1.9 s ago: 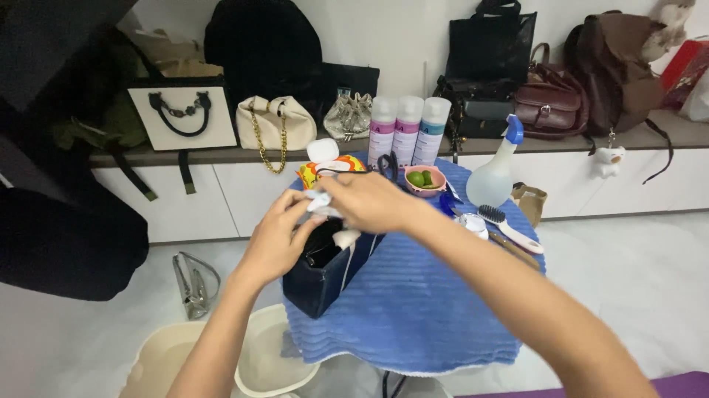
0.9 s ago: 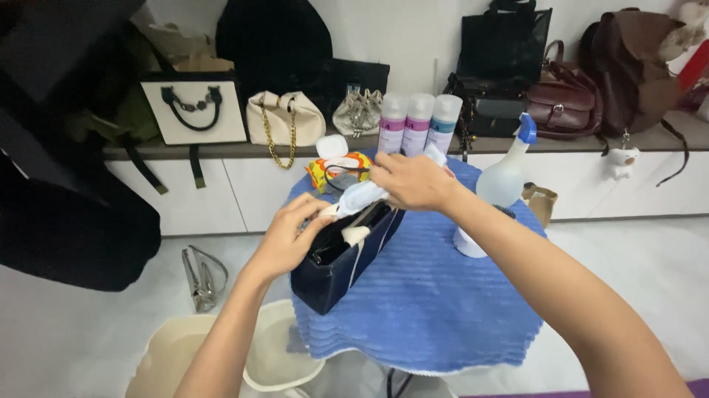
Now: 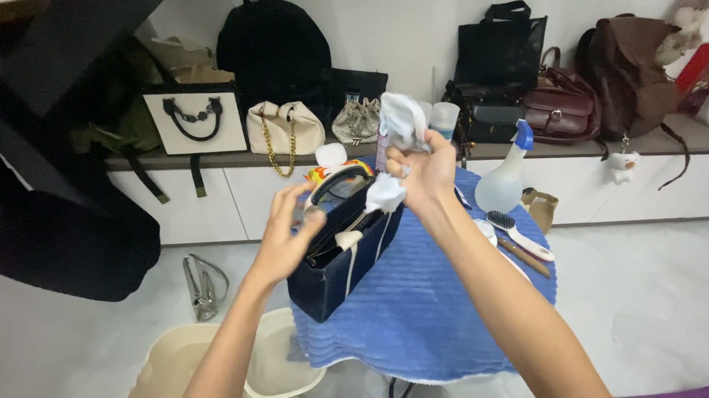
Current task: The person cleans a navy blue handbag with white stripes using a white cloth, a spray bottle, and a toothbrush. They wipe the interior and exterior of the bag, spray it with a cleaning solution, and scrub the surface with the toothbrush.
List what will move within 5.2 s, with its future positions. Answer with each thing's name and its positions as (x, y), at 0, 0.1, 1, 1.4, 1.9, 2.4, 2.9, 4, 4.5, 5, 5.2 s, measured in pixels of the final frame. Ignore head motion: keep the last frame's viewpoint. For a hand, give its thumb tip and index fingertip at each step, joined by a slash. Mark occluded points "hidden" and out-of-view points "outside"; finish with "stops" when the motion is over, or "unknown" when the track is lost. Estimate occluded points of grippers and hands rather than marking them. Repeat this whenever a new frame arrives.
navy handbag with white stripes: (346, 252) (346, 256) (346, 256) (346, 256) (346, 256) (345, 261) (357, 256) (378, 276) (379, 279) (377, 278) (372, 278)
white cloth: (399, 138) (396, 141) (366, 182) (373, 182) (402, 163) (374, 195) (410, 242) (446, 260) (409, 316) (397, 330) (393, 336)
left hand: (324, 210)/(314, 183) (360, 228)/(336, 170) (353, 160)/(340, 138) (365, 166)/(367, 160) (340, 221)/(336, 194) (344, 215)/(349, 219) (340, 190)/(330, 205) (400, 211)/(398, 233) (410, 234)/(405, 255) (405, 237)/(402, 258) (401, 236)/(400, 256)
right hand: (423, 124)/(402, 125) (419, 129)/(395, 130) (372, 180)/(369, 180) (379, 187)/(364, 178) (400, 163)/(401, 180) (369, 189)/(371, 187) (416, 249)/(410, 253) (449, 275)/(442, 253) (432, 327)/(432, 323) (431, 288)/(438, 291) (399, 338)/(401, 341)

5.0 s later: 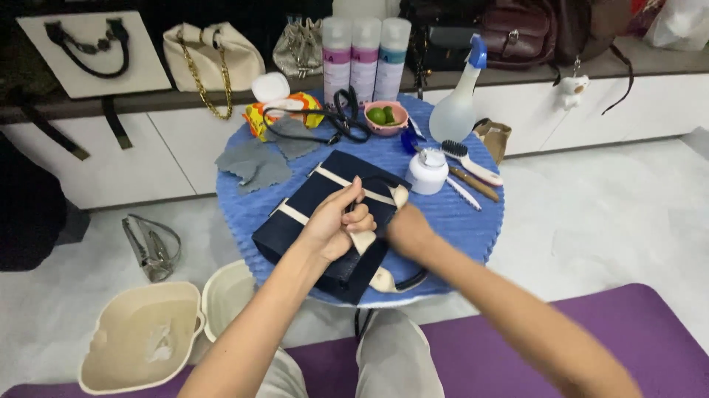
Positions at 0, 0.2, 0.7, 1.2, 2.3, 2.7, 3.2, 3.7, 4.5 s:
navy handbag with white stripes: (328, 223) (323, 224) (324, 224) (338, 210) (317, 226) (316, 226) (318, 227) (311, 229) (320, 229)
white cloth: (357, 272) (352, 278) (377, 195) (319, 228) hidden hidden hidden hidden (353, 221)
left hand: (356, 177)/(354, 200) (353, 176)/(353, 198) (300, 146)/(304, 169) (281, 136)/(291, 156) (331, 166)/(332, 187) (335, 163)/(338, 183) (332, 175)/(332, 194) (333, 171)/(332, 191) (305, 156)/(310, 178)
right hand: (390, 228)/(397, 230) (359, 280)/(361, 282) (394, 186)/(382, 181) (317, 210)/(316, 223) (327, 259)/(333, 238) (332, 250)/(339, 245) (341, 249)/(354, 250) (319, 263)/(328, 262) (367, 223)/(361, 224)

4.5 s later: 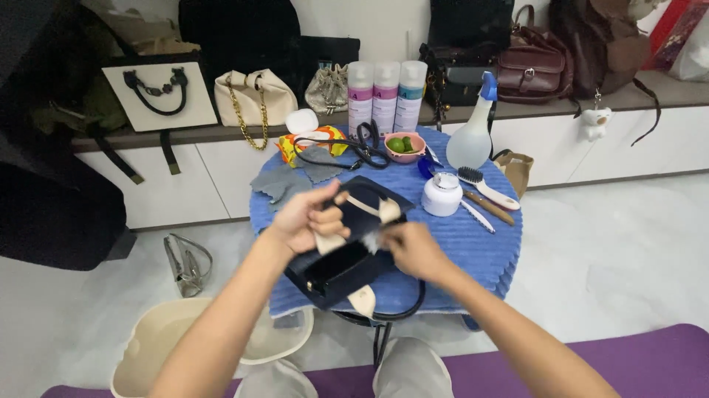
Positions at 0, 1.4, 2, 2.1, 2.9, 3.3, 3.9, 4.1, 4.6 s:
navy handbag with white stripes: (343, 243) (328, 222) (326, 229) (325, 230) (326, 226) (328, 196) (345, 176) (362, 185) (356, 224)
white cloth: (374, 240) (356, 216) (332, 213) (326, 220) (362, 200) (396, 164) (380, 156) (382, 166) (374, 220)
left hand: (333, 178)/(337, 198) (317, 201)/(314, 193) (316, 206)/(305, 208) (315, 208)/(302, 211) (317, 204)/(313, 202) (308, 181)/(304, 165) (315, 174)/(313, 153) (334, 184)/(334, 160) (352, 204)/(358, 189)
right hand: (388, 242)/(382, 243) (367, 213)/(360, 201) (337, 210)/(337, 199) (328, 218)/(329, 207) (376, 198)/(351, 189) (410, 168)/(393, 154) (398, 154)/(377, 158) (397, 170)/(383, 168) (394, 212)/(393, 209)

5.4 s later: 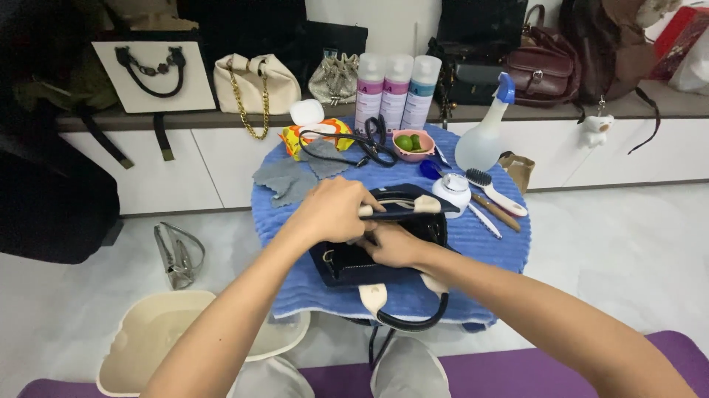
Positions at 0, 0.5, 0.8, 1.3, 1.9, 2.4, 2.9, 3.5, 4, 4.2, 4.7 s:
navy handbag with white stripes: (380, 243) (383, 233) (376, 227) (380, 223) (386, 226) (389, 224) (383, 226) (380, 226) (376, 237) (376, 236) (379, 227)
white cloth: (364, 232) (353, 239) hidden hidden hidden (355, 235) (350, 238) (343, 242) (362, 236) (368, 234) (381, 230)
left hand: (372, 227)/(374, 209) (378, 218)/(375, 203) (373, 209)/(369, 195) (368, 207)/(364, 193) (375, 211)/(372, 197) (377, 210)/(375, 198) (372, 205)/(357, 209) (375, 209)/(349, 204) (365, 223)/(371, 211) (364, 218)/(370, 205) (367, 207)/(358, 202)
right hand: (354, 246)/(360, 244) (355, 254)/(366, 258) (341, 251)/(341, 252) (361, 250)/(357, 245) (359, 250)/(360, 251) (367, 240)/(366, 241) (348, 245)/(346, 235) (389, 244)/(358, 251) (350, 241)/(342, 239) (349, 232)/(348, 229) (399, 229)/(405, 230)

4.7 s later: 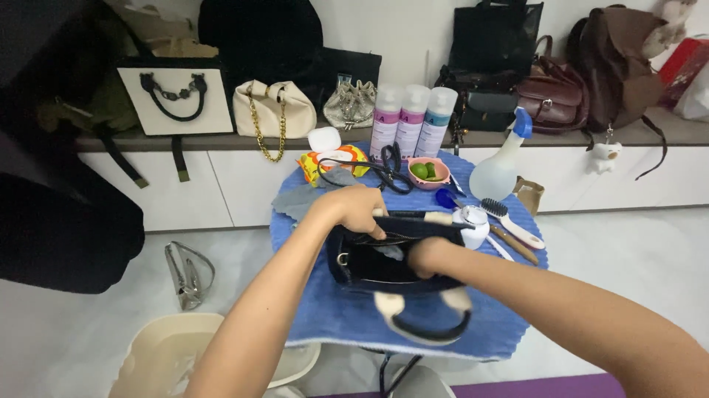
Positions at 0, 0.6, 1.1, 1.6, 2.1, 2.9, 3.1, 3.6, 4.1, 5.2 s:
navy handbag with white stripes: (395, 254) (399, 252) (402, 260) (398, 266) (396, 258) (398, 265) (392, 262) (391, 256) (375, 211) (358, 245)
white cloth: (391, 252) (385, 260) (378, 264) (372, 268) (403, 262) (382, 263) (376, 263) (361, 264) (470, 167) (433, 267)
left hand: (384, 234)/(374, 228) (388, 236)/(368, 224) (391, 244)/(380, 236) (393, 251)/(370, 238) (385, 242)/(365, 236) (394, 243)/(372, 240) (385, 244)/(363, 237) (379, 238)/(367, 231) (352, 207)/(346, 200) (334, 274)/(374, 247)
right hand: (409, 252)/(415, 252) (381, 268)/(378, 261) (401, 261)/(411, 263) (380, 275)/(377, 273) (392, 261)/(414, 264) (382, 278)/(389, 281) (372, 286)/(351, 272) (362, 285)/(368, 273) (459, 171)/(483, 162) (437, 261)/(447, 268)

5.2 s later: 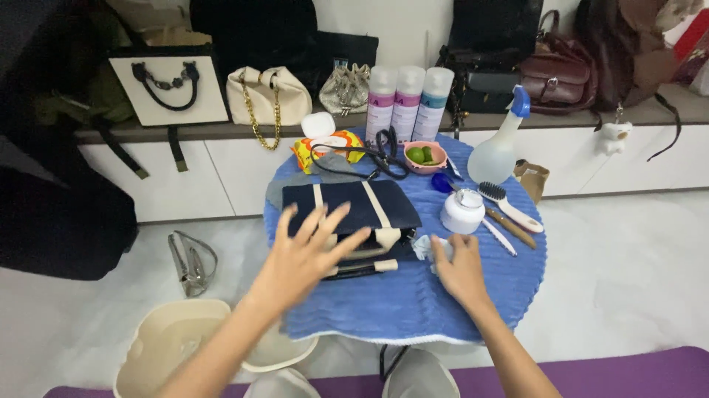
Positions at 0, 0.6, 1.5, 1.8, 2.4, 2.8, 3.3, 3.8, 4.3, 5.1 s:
navy handbag with white stripes: (349, 227) (350, 227) (350, 233) (357, 232) (357, 233) (355, 236) (353, 230) (342, 203) (345, 211) (353, 226)
white cloth: (430, 248) (362, 254) (314, 258) (368, 244) (377, 246) (371, 243) (380, 236) (363, 212) (363, 220) hidden
left hand: (327, 256)/(364, 227) (331, 189)/(318, 200) (338, 200)/(325, 214) (340, 201)/(326, 216) (340, 201)/(327, 222) (340, 205)/(324, 226) (341, 202)/(324, 213) (335, 159)/(315, 166) (337, 165)/(316, 171) (347, 201)/(330, 214)
right hand: (433, 241)/(444, 248) (379, 274)/(354, 261) (326, 259)/(319, 264) (386, 254)/(368, 254) (390, 257)/(379, 256) (381, 254)/(392, 267) (385, 249)/(390, 253) (382, 225)/(369, 204) (335, 250)/(377, 249) (359, 242)/(364, 242)

